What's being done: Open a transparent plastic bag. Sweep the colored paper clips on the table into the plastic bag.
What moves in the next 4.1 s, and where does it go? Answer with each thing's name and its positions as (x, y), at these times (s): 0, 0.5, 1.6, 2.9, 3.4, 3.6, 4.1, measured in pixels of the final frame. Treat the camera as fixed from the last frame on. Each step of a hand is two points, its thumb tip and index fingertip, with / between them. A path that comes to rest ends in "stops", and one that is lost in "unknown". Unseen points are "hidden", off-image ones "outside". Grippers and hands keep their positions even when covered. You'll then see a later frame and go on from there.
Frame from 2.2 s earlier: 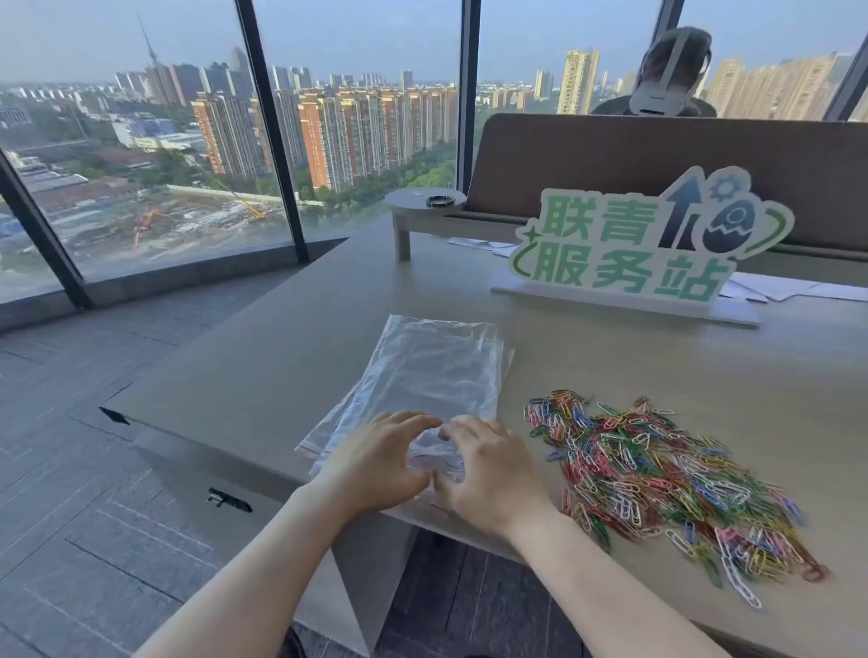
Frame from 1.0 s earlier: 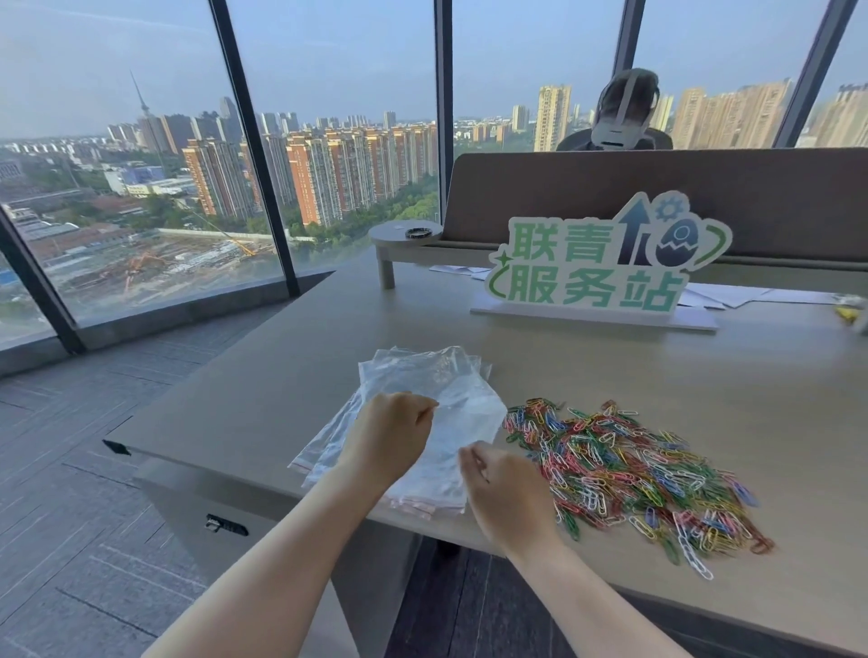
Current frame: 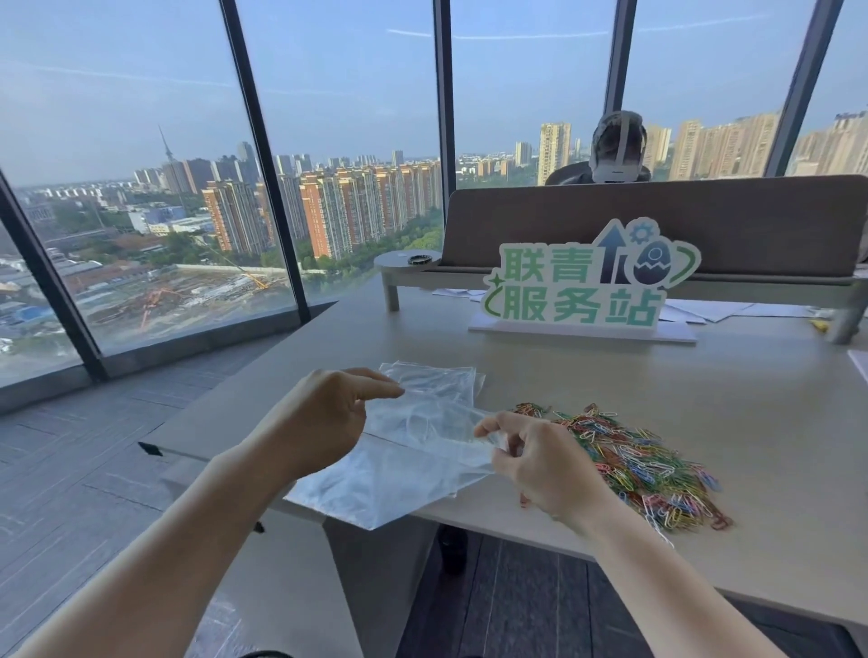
transparent plastic bag: (393, 464) (351, 549) outside (508, 650) stops
pile of colored paper clips: (631, 465) (631, 465) (631, 465) (607, 461) (605, 460) (604, 464) (599, 465)
left hand: (351, 399)/(404, 391) (306, 480)/(358, 462) (379, 595)/(410, 556) (478, 583)/(500, 565) (479, 578)/(493, 539) stops
right hand: (492, 451)/(475, 435) (448, 518)/(448, 524) (510, 568)/(496, 581) (552, 504)/(542, 463) (562, 506)/(564, 462) (552, 508)/(555, 464) (555, 521)/(555, 473)

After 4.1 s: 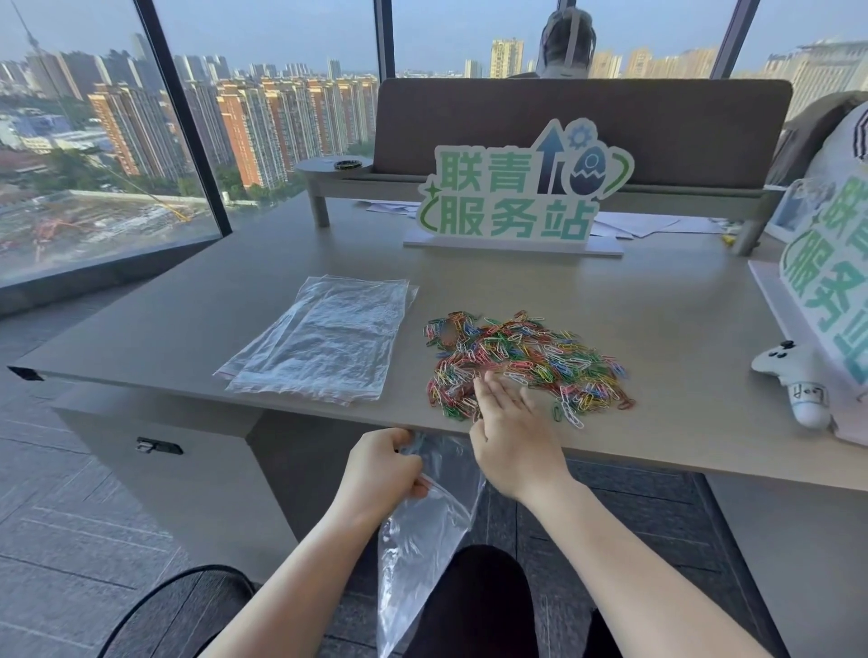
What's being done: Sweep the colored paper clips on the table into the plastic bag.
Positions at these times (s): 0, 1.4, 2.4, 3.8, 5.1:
transparent plastic bag: (426, 529) (423, 515) (416, 505) (413, 510) (392, 523)
left hand: (404, 468)/(420, 438) (389, 466)/(413, 438) (379, 465)/(402, 435) (378, 465)/(400, 426) (365, 467)/(371, 424)
right hand: (478, 411)/(480, 369) (441, 416)/(430, 378) (435, 379)/(435, 350) (449, 402)/(447, 366) (392, 426)/(378, 389)

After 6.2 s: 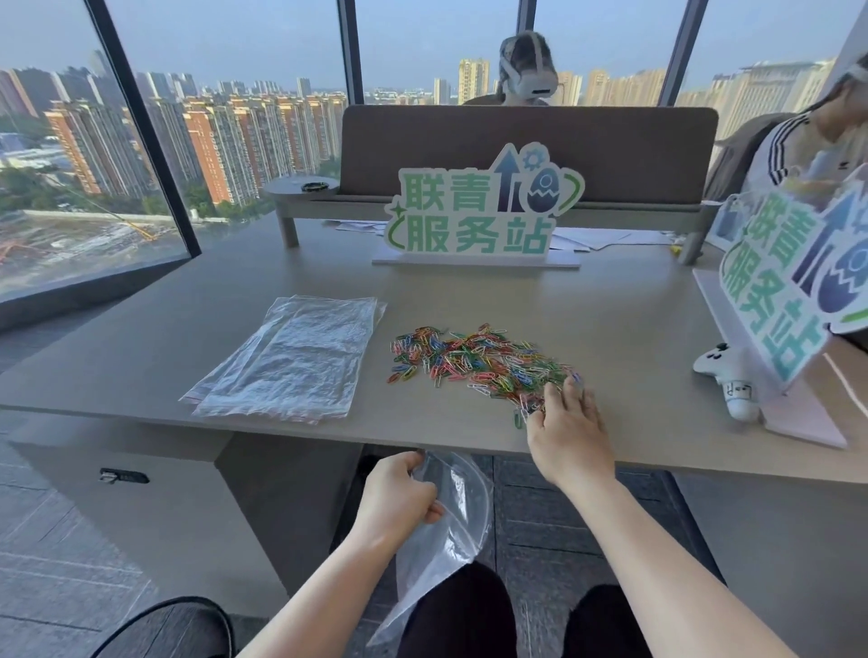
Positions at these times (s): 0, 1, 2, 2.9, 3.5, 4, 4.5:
transparent plastic bag: (441, 536) (493, 534) (475, 545) (460, 537) (457, 537) (448, 547) (447, 532)
left hand: (416, 496)/(424, 451) (470, 485)/(471, 455) (449, 485)/(454, 454) (431, 484)/(427, 447) (431, 486)/(425, 448) (424, 484)/(420, 452) (416, 485)/(410, 447)
right hand: (540, 406)/(553, 378) (516, 424)/(520, 385) (498, 457)/(495, 407) (470, 427)/(466, 391) (489, 435)/(490, 395) (461, 460)/(458, 417) (463, 414)/(456, 378)

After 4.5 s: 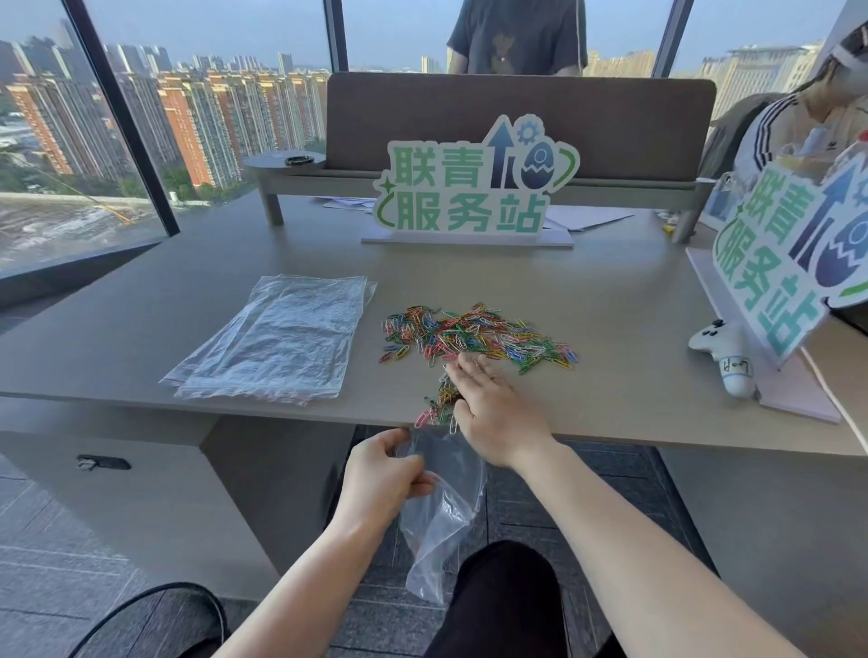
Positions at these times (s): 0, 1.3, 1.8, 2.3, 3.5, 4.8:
transparent plastic bag: (442, 513) (423, 524) (429, 513) (430, 508) (439, 509) (416, 511)
pile of colored paper clips: (472, 339) (472, 341) (471, 338) (459, 335) (454, 346) (442, 339)
left hand: (410, 466)/(403, 428) (402, 465)/(394, 430) (399, 465)/(397, 430) (396, 465)/(394, 432) (409, 463)/(399, 428) (387, 464)/(388, 428)
right hand: (459, 394)/(451, 356) (427, 433)/(406, 393) (467, 399)/(453, 359) (510, 352)/(531, 330) (488, 398)/(493, 360) (446, 393)/(444, 355)

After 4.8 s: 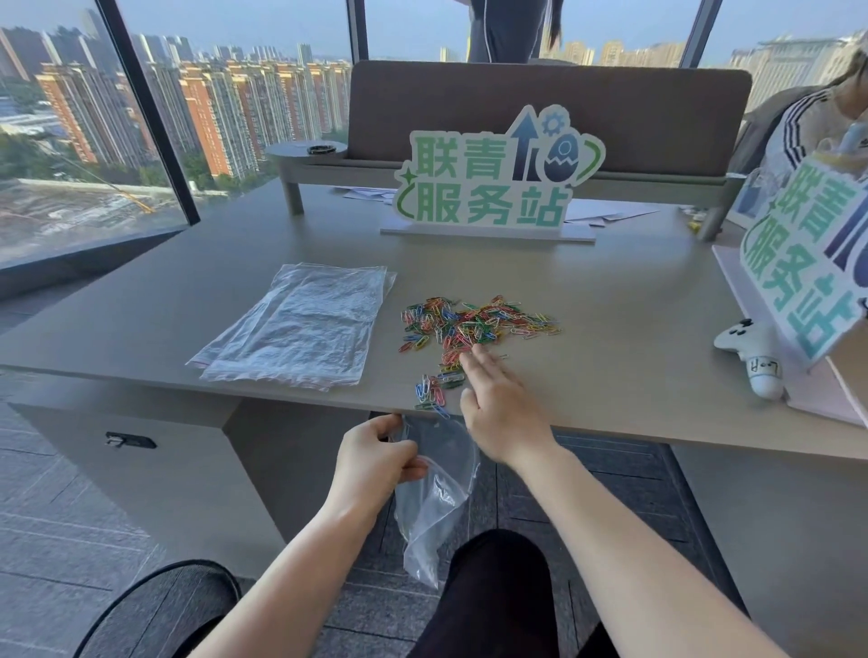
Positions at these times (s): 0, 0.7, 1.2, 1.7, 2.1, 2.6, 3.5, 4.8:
transparent plastic bag: (434, 499) (422, 503) (419, 503) (414, 509) (415, 501) (410, 487) (406, 481) (423, 495)
left hand: (406, 451)/(407, 416) (401, 451)/(401, 418) (398, 452)/(409, 426) (396, 450)/(398, 409) (390, 452)/(382, 415) (380, 450)/(376, 415) (377, 447)/(376, 414) (397, 452)/(388, 418)
right hand: (466, 384)/(465, 346) (427, 403)/(423, 366) (436, 400)/(425, 362) (415, 419)/(402, 379) (448, 400)/(428, 365) (422, 348)/(425, 311) (404, 359)/(404, 335) (461, 381)/(471, 345)

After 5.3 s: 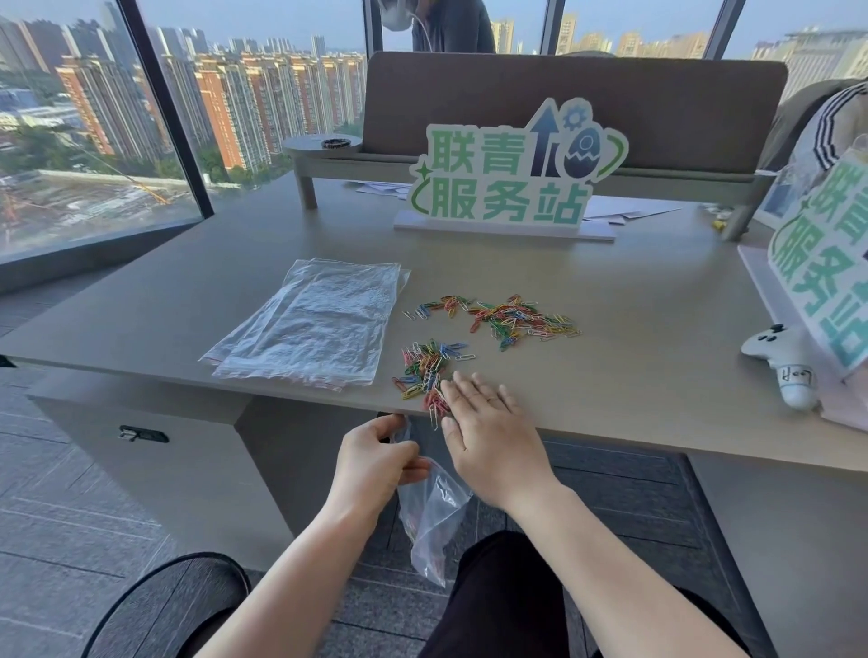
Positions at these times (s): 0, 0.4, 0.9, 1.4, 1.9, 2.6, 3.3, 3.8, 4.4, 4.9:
transparent plastic bag: (433, 506) (418, 516) (421, 497) (403, 504) (407, 502) (403, 505) (406, 494) (408, 487) (400, 498) (389, 517)
pile of colored paper clips: (475, 339) (477, 339) (481, 330) (487, 327) (485, 328) (491, 323) (492, 321) (496, 321) stops
left hand: (412, 453)/(402, 420) (406, 453)/(402, 420) (398, 452)/(387, 416) (388, 449)/(385, 414) (385, 450)/(385, 420) (384, 448)/(378, 408) (381, 449)/(380, 414) (382, 447)/(374, 418) (377, 446)/(374, 415) (382, 448)/(387, 411)
right hand: (447, 414)/(445, 373) (431, 439)/(426, 392) (423, 389)/(421, 350) (411, 421)/(406, 378) (425, 404)/(416, 362) (397, 415)/(384, 375) (441, 374)/(444, 335) (399, 362)/(402, 335) (391, 399)/(382, 369) (380, 432)/(369, 400)

